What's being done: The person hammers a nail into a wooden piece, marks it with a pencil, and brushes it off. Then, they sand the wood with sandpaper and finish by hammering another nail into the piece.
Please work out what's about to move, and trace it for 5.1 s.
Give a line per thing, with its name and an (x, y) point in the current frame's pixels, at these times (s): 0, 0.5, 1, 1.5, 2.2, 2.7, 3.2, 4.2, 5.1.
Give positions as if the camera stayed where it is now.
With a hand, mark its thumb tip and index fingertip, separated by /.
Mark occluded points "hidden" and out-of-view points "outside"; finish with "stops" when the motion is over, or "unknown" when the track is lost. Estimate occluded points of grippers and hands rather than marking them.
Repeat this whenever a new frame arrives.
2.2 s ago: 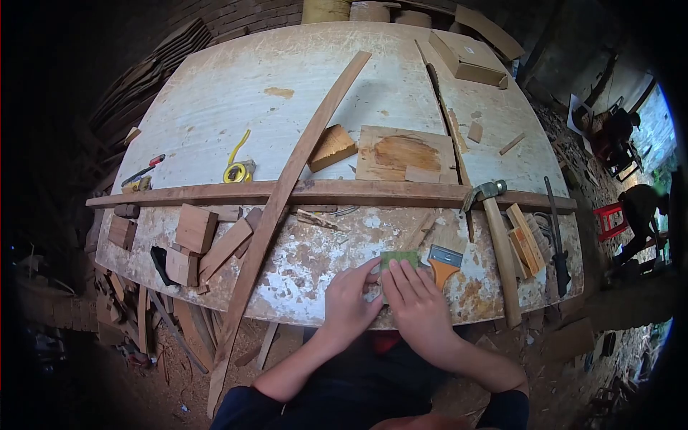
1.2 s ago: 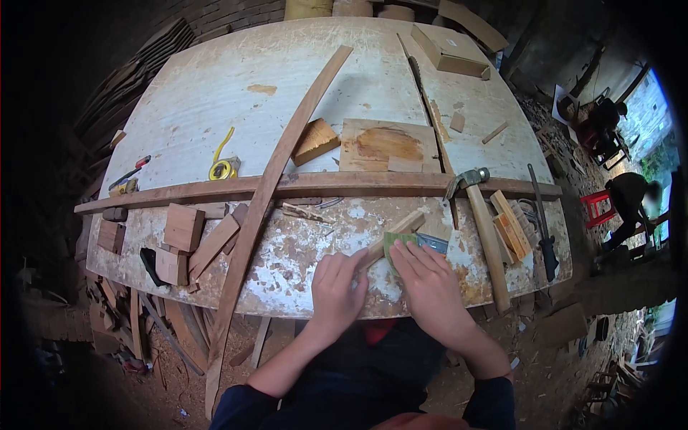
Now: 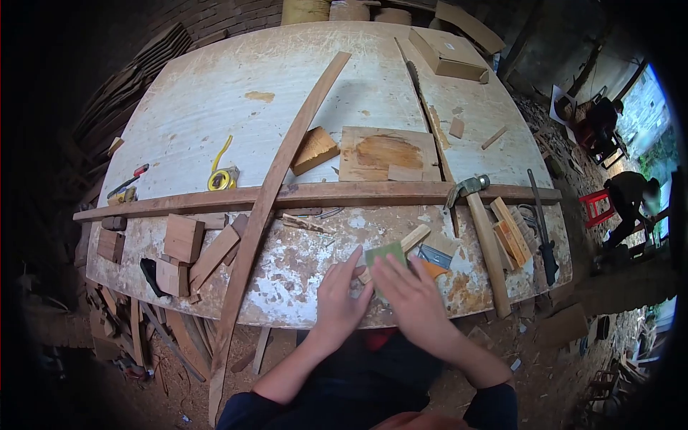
green sandpaper: (386, 259) (383, 262) (385, 264) (386, 264) (417, 248) (432, 244) (433, 241) (434, 245) (474, 260)
left hand: (372, 282)/(360, 247) (371, 282)/(361, 248) (374, 281)/(363, 252) (374, 282)/(366, 254) (377, 280)/(368, 255) (376, 282)/(368, 257) (376, 282)/(368, 259) (378, 283)/(369, 257) (365, 270)/(375, 252)
right hand: (391, 290)/(385, 261) (380, 301)/(374, 273) (380, 303)/(376, 275) (381, 303)/(377, 276) (403, 277)/(403, 253) (410, 279)/(408, 253) (414, 272)/(412, 249) (425, 272)/(423, 250) (467, 266)/(471, 256)

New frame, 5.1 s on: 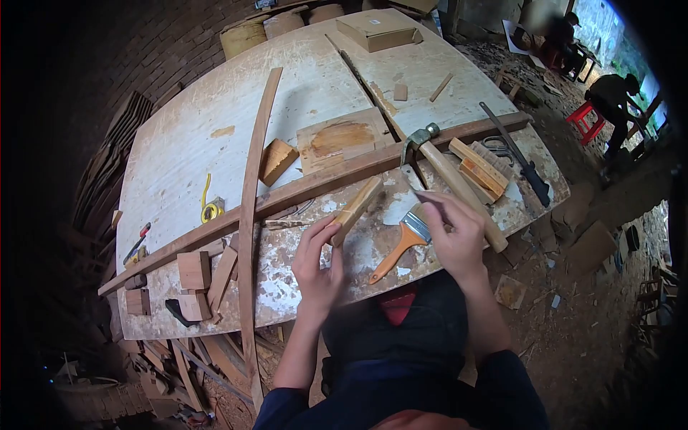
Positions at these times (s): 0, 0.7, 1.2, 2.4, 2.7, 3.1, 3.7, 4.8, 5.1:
green sandpaper: (427, 200) (358, 224) (352, 222) (358, 212) (363, 206) (335, 239) (369, 199) (337, 236) (336, 239)
short pale wooden stick: (356, 210) (347, 213) (338, 216) (353, 227) (352, 224) (355, 214) (355, 220) (357, 211) (358, 211)
left hand: (336, 242)/(334, 223) (346, 241)/(330, 221) (333, 245)/(313, 220) (346, 254)/(301, 222) (345, 249)/(298, 218) (341, 246)/(293, 215) (349, 242)/(298, 210) (346, 240)/(301, 207) (348, 246)/(302, 212)
right hand: (421, 207)/(423, 197) (360, 252)/(355, 233) (371, 245)/(356, 231) (347, 251)/(346, 207) (349, 241)/(353, 195) (335, 279)/(329, 229) (356, 226)/(364, 185) (330, 276)/(328, 230) (332, 281)/(328, 234)

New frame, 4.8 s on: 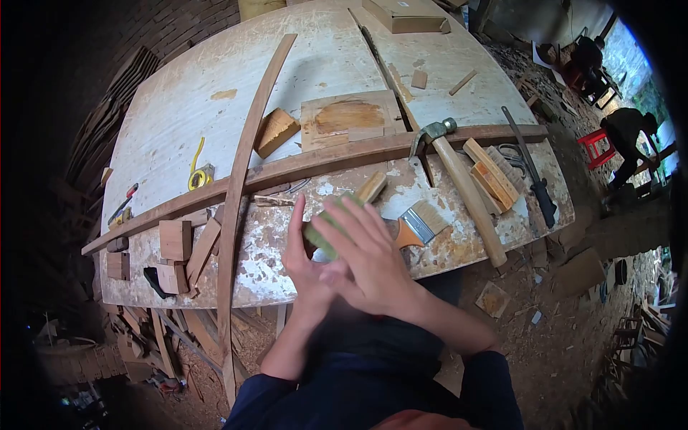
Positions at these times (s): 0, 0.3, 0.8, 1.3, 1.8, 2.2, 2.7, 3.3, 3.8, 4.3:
green sandpaper: (330, 228) (328, 231) (334, 233) (343, 210) (376, 206) (360, 230) (371, 218) (385, 208) (390, 203) (396, 202)
short pale wooden stick: (356, 202) (357, 202) (360, 204) (362, 193) (365, 224) stops
paintbrush with orange handle: (409, 232) (409, 232) (409, 232) (409, 232) (409, 232) (409, 232) (409, 232) (409, 232) (408, 240) (404, 248)
left hand: (339, 232)/(294, 191) (341, 239)/(295, 195) (340, 239)/(296, 191) (346, 237)/(306, 190) (348, 247)/(319, 205) (350, 251)/(313, 206) (353, 255)/(317, 208) (354, 256)/(318, 208) (354, 254)/(321, 209) (355, 252)/(325, 208)
right hand: (317, 272)/(321, 219) (318, 277)/(321, 224) (323, 284)/(327, 224) (326, 257)/(334, 203) (349, 244)/(364, 198) (343, 279)/(350, 223) (344, 270)/(361, 211) (351, 256)/(371, 201) (353, 251)/(375, 197) (359, 247)/(385, 193)

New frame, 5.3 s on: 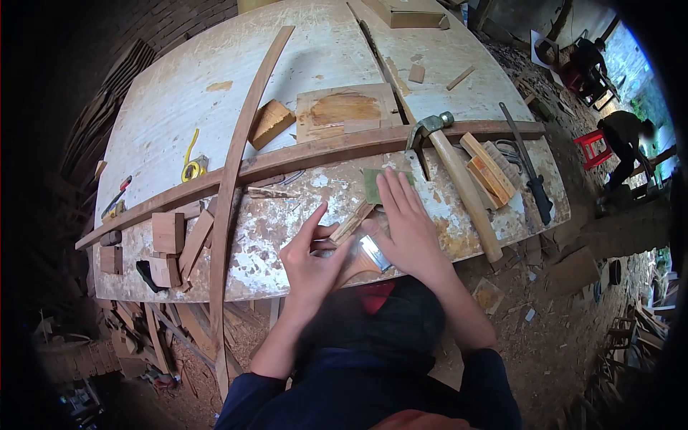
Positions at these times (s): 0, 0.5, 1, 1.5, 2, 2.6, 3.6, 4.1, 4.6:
green sandpaper: (387, 186) (391, 180) (382, 182) (414, 179) stops
short pale wooden stick: (362, 212) (362, 210) (361, 209) (319, 212) (332, 209) (349, 208) (354, 210) stops
claw hammer with wooden handle: (459, 178) (459, 178) (459, 178) (452, 165) (452, 165) (494, 229) (456, 223) stops
tiny wooden block: (186, 286) (186, 286) (186, 286) (186, 286) (186, 286) (186, 286) (186, 286) (185, 285) (222, 265)
left hand: (351, 240)/(322, 201) (347, 238)/(319, 196) (348, 237)/(320, 196) (293, 237)/(285, 220) (315, 246)/(317, 234) (321, 243)/(319, 231) (173, 290)/(169, 292) (188, 285)/(180, 292) (229, 278)/(212, 258)
right hand: (360, 225)/(383, 176) (359, 218)/(388, 172) (357, 224)/(375, 172) (462, 203)/(477, 180) (467, 211)/(483, 193) (469, 244)/(467, 218) (439, 240)/(438, 212) (434, 244)/(435, 215) (433, 243)/(434, 215)

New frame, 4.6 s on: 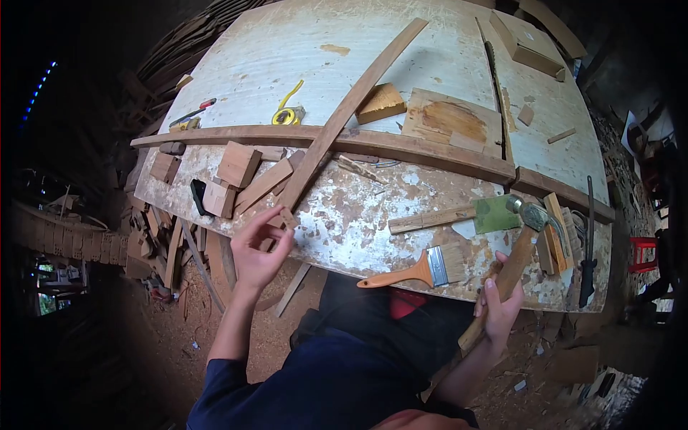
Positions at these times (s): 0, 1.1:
tiny wooden block: (287, 218) (422, 218)
left hand: (289, 233)/(280, 208) (414, 232)/(419, 206)

